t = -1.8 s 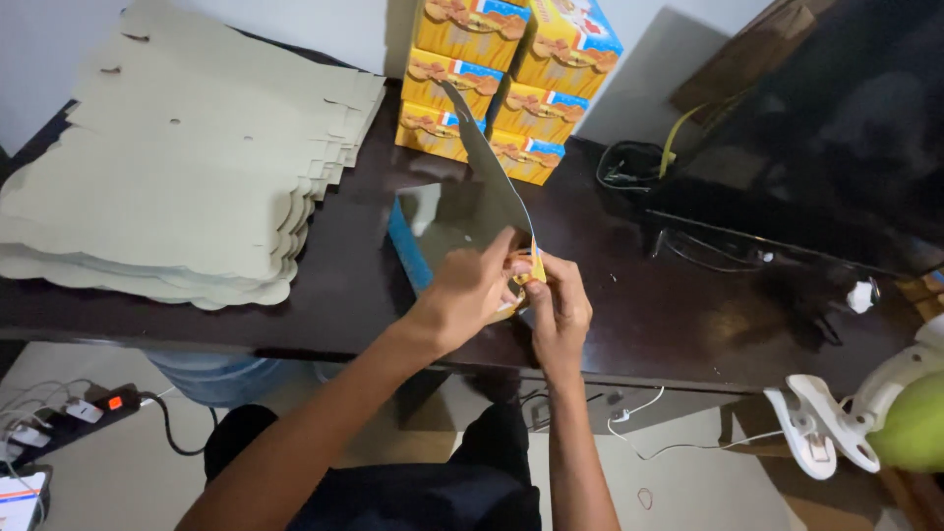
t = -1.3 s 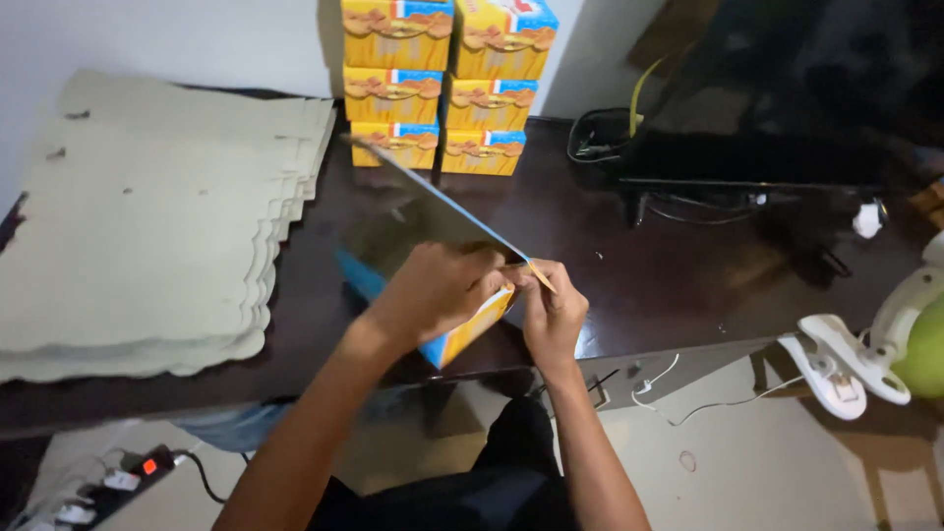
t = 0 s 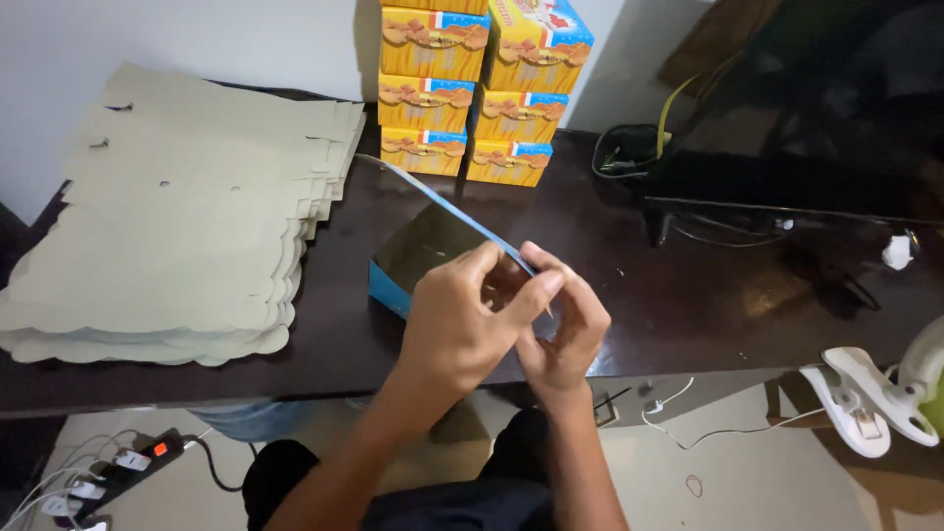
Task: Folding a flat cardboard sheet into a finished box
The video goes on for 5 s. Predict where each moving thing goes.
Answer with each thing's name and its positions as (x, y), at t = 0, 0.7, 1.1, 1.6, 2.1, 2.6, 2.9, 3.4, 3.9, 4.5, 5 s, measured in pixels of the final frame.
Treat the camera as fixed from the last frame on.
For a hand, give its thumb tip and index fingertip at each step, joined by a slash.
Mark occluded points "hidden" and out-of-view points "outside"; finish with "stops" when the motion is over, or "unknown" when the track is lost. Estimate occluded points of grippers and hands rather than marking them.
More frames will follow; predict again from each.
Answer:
yellow and blue martabak box: (450, 265) (445, 263) (449, 271) (446, 274) (447, 274) (446, 275) (445, 274) (447, 275) (443, 272) (448, 289) (471, 288)
left hand: (550, 280)/(515, 292) (519, 302)/(512, 287) (487, 298)/(488, 299) (508, 302)/(505, 306) (506, 302)/(502, 305) (509, 316)/(502, 309) (513, 322)/(502, 308) (496, 309)/(470, 310) (459, 303)/(448, 305) (512, 344)/(515, 329) (403, 309)/(408, 292)
right hand: (507, 294)/(564, 271) (517, 301)/(527, 294) (513, 312)/(519, 305) (526, 312)/(532, 305) (521, 310)/(527, 306) (518, 306)/(527, 304) (520, 309)/(524, 306) (531, 321)/(548, 293) (527, 302)/(507, 291) (522, 316)/(529, 284) (558, 280)/(547, 270)

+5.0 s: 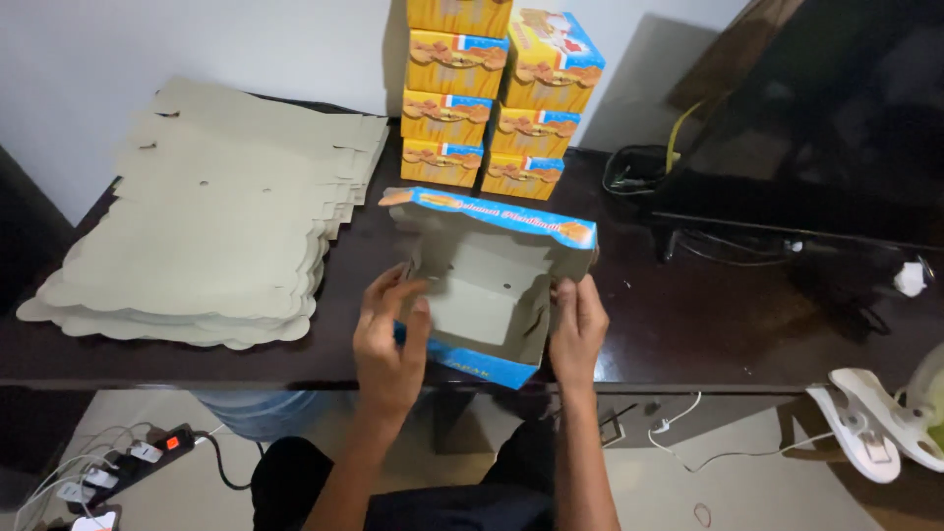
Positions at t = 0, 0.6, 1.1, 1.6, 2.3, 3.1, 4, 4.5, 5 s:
yellow and blue martabak box: (484, 288) (504, 295) (529, 261) (542, 261) (538, 276) (526, 282) (493, 276) (488, 275) (481, 269)
left hand: (420, 300)/(426, 286) (485, 352)/(431, 290) (534, 401)/(525, 353) (540, 333)/(555, 318) (597, 357)/(596, 310) (603, 231)/(591, 227) (549, 326)/(552, 348) (529, 334)/(546, 360) (551, 358)/(535, 361)
right hand: (567, 285)/(556, 275) (603, 298)/(622, 273) (580, 324)/(586, 305) (642, 310)/(651, 286) (606, 322)/(630, 302) (578, 291)/(603, 274) (580, 365)/(575, 353) (566, 360)/(567, 358) (564, 359)/(584, 364)

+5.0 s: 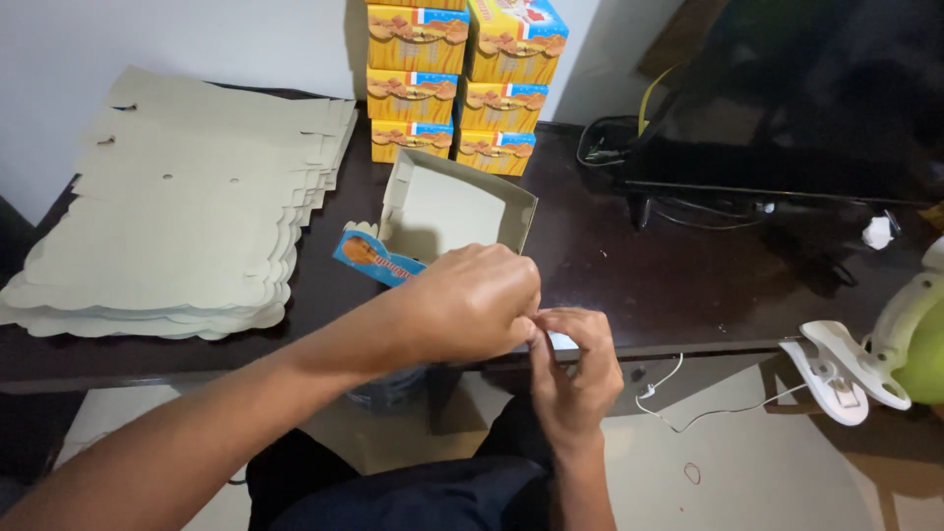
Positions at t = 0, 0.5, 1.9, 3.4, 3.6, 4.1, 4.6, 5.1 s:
yellow and blue martabak box: (447, 243) (440, 244) (475, 239) (456, 242) (453, 238) (465, 270) (469, 278) (468, 278)
left hand: (521, 326)/(507, 331) (478, 324)/(480, 318) (516, 338)/(431, 253) (413, 193)/(388, 165) (377, 206)/(363, 179) (381, 235)/(385, 204) (360, 262)/(385, 223) (414, 294)/(424, 254)
right hand: (533, 326)/(552, 329) (536, 296)/(563, 262) (472, 350)/(542, 286) (505, 189)/(519, 174) (534, 208)/(524, 181) (517, 231)/(521, 218) (552, 290)/(569, 231) (503, 335)/(553, 250)

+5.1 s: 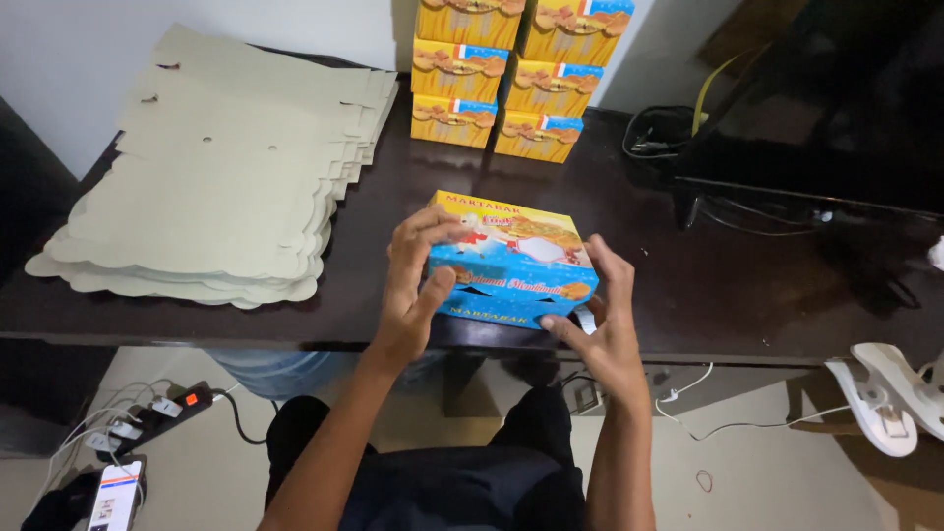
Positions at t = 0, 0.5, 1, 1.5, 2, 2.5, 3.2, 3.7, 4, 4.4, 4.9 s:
yellow and blue martabak box: (509, 263) (496, 260) (493, 258) (495, 254) (504, 252) (501, 252) (496, 250) (495, 249) (502, 262) (493, 258) (495, 240)
left hand: (456, 274)/(467, 234) (452, 306)/(449, 254) (456, 315)/(443, 258) (454, 313)/(450, 257) (460, 313)/(465, 261) (460, 311)/(452, 253) (455, 300)/(459, 263) (432, 325)/(459, 267) (445, 338)/(399, 235) (470, 349)/(429, 205) (517, 312)/(443, 225)
right hand: (538, 324)/(599, 240) (542, 311)/(572, 257) (544, 311)/(569, 260) (561, 297)/(576, 259) (577, 300)/(613, 273) (589, 296)/(600, 279) (573, 307)/(595, 280) (552, 312)/(577, 278) (537, 317)/(604, 278) (553, 308)/(576, 264) (495, 335)/(553, 274)

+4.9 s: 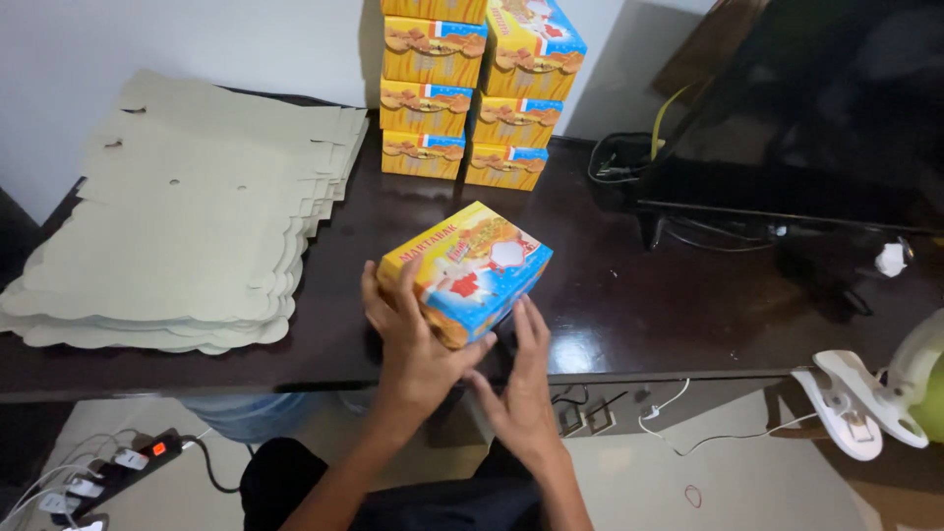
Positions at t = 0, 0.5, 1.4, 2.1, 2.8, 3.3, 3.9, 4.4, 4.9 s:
yellow and blue martabak box: (466, 273) (516, 294) (575, 238) outside (553, 4) (548, 7) (544, 6) (540, 5) outside
left hand: (493, 342)/(415, 261) (449, 368)/(455, 312) (407, 309)/(419, 306) (402, 307)/(414, 306) stops
right hand: (471, 368)/(524, 305) (483, 367)/(558, 322) (562, 312)/(597, 284) (573, 27)/outside (575, 54)/outside (539, 46)/(602, 3) unknown

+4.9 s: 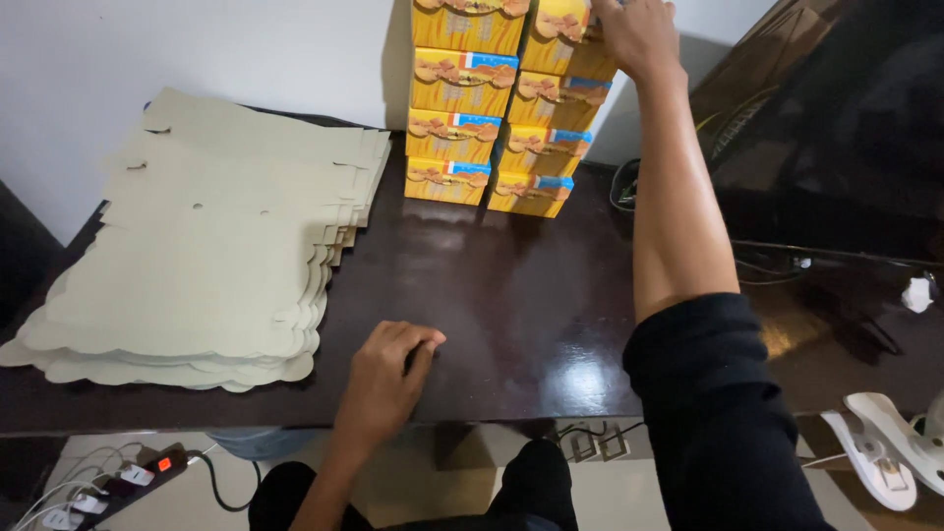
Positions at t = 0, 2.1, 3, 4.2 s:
right hand: outside (483, 289)/(491, 274) stops

